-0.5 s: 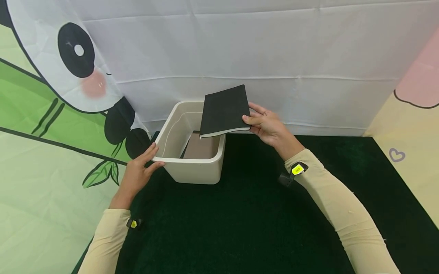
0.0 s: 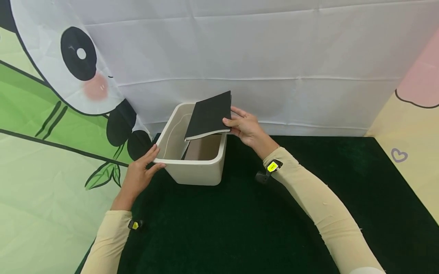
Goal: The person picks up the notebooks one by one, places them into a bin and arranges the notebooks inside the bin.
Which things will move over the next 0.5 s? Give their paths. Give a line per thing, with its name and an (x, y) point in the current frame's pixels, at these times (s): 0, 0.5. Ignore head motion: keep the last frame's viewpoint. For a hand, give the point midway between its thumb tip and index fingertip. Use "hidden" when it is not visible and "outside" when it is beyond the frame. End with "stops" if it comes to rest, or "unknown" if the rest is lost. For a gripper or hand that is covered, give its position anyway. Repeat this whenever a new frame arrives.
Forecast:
black notebook: (210, 116) (205, 124)
right hand: (220, 113) (212, 118)

